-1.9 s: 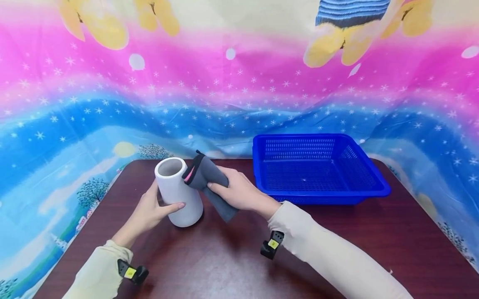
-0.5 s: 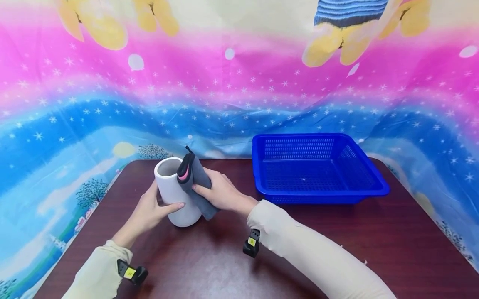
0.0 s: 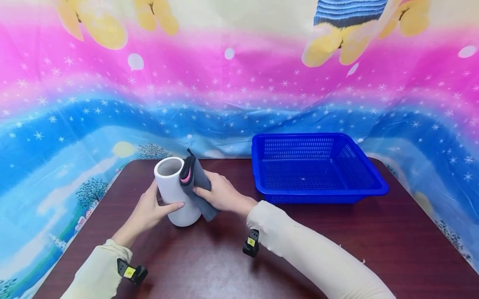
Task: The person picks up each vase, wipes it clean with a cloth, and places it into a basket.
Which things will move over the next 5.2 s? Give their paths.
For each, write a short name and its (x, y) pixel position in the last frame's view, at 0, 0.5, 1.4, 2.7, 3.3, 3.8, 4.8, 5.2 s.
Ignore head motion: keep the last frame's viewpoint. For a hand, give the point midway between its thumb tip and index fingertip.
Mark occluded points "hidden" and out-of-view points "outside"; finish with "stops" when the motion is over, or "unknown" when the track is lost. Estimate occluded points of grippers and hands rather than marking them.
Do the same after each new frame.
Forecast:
dark gray folded cloth: (198, 184) (202, 192) (206, 202) (215, 215) (216, 216) (220, 216) (223, 214) (220, 204)
right hand: (194, 186) (197, 191) (202, 202) (214, 216) (215, 215) (217, 212) (219, 205) (216, 200)

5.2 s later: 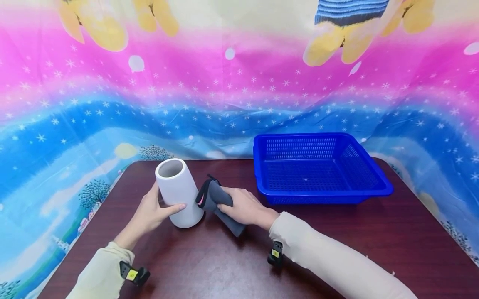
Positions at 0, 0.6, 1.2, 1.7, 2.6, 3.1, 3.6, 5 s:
dark gray folded cloth: (222, 205) (216, 193) (204, 185) (198, 184) (198, 185) (201, 190) (202, 193) (207, 202)
right hand: (218, 201) (214, 185) (201, 178) (194, 179) (196, 185) (197, 188) (199, 192) (203, 201)

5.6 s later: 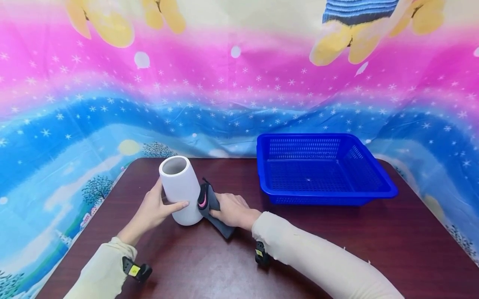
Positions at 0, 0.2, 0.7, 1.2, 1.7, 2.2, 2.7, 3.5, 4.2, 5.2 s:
dark gray folded cloth: (216, 209) (217, 213) (220, 215) (222, 215) (225, 216) (228, 216) (230, 216) (228, 203) (221, 191) (208, 180)
right hand: (211, 209) (215, 213) (219, 215) (220, 212) (222, 211) (225, 210) (227, 209) (224, 197) (217, 184) (203, 174)

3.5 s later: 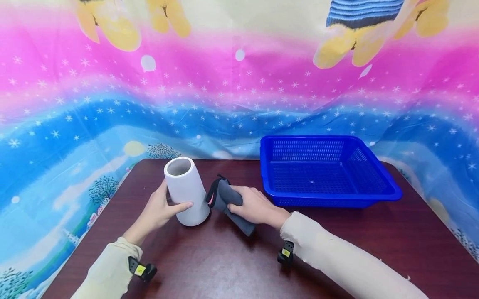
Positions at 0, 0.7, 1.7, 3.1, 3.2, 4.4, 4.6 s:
dark gray folded cloth: (231, 204) (225, 192) (212, 182) (205, 182) (205, 183) (211, 196) (213, 200)
right hand: (228, 198) (221, 185) (207, 175) (201, 180) (201, 181) (207, 196) (209, 199)

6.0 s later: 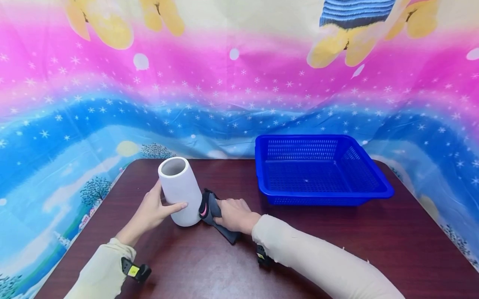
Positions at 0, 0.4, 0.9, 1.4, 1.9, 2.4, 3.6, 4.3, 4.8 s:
dark gray folded cloth: (218, 216) (218, 216) (219, 216) (222, 215) (224, 214) (227, 213) (238, 218) (254, 224) (266, 229)
right hand: (217, 216) (217, 216) (217, 214) (218, 208) (220, 206) (222, 206) (234, 212) (247, 218) (257, 225)

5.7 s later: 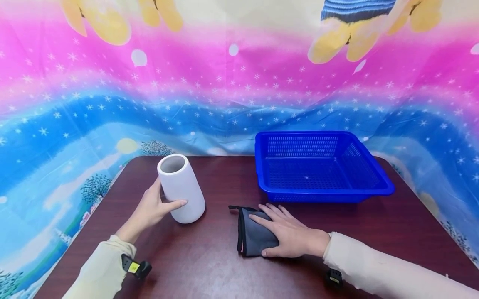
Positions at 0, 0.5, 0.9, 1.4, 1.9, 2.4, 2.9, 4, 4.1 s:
right hand: (256, 235) (254, 235) (255, 239) (256, 235) (269, 221) (293, 202) (317, 189) (344, 192) (344, 192)

